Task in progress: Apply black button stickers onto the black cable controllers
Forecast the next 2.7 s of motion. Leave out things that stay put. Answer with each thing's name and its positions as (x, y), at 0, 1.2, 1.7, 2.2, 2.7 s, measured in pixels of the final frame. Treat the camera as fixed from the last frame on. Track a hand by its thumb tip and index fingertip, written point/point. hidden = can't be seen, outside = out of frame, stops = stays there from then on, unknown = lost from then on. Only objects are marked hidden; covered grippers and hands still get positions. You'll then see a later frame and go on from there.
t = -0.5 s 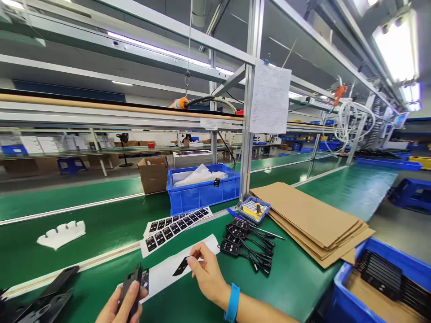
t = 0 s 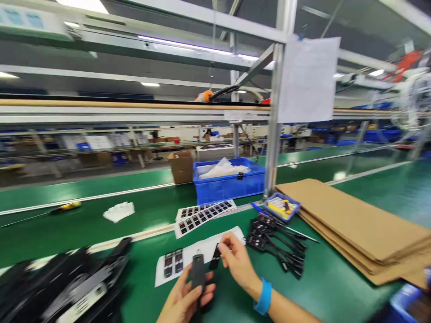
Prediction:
black cable controller: hidden (212, 282) (212, 282) (206, 279) (203, 279)
black button sticker: (215, 257) (212, 281) (213, 281) (206, 276) (203, 275)
right hand: (218, 245)/(219, 248) (211, 266)/(212, 267) (211, 265)/(215, 256) (202, 291)/(202, 268) (205, 274)/(198, 258)

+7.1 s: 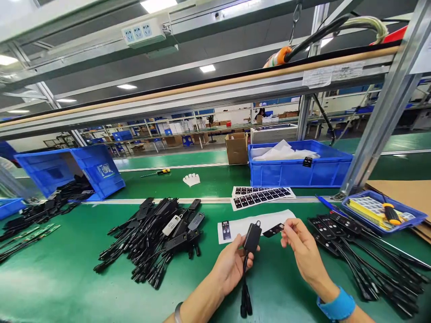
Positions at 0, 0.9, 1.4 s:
black cable controller: (253, 239) (264, 254) (265, 255)
black button sticker: (273, 231) (267, 253) (266, 255)
left hand: (242, 234)/(250, 237) (269, 279)/(269, 248) (270, 274)/(270, 248)
right hand: (286, 226)/(284, 228) (268, 239)/(269, 241) (266, 242)/(268, 244)

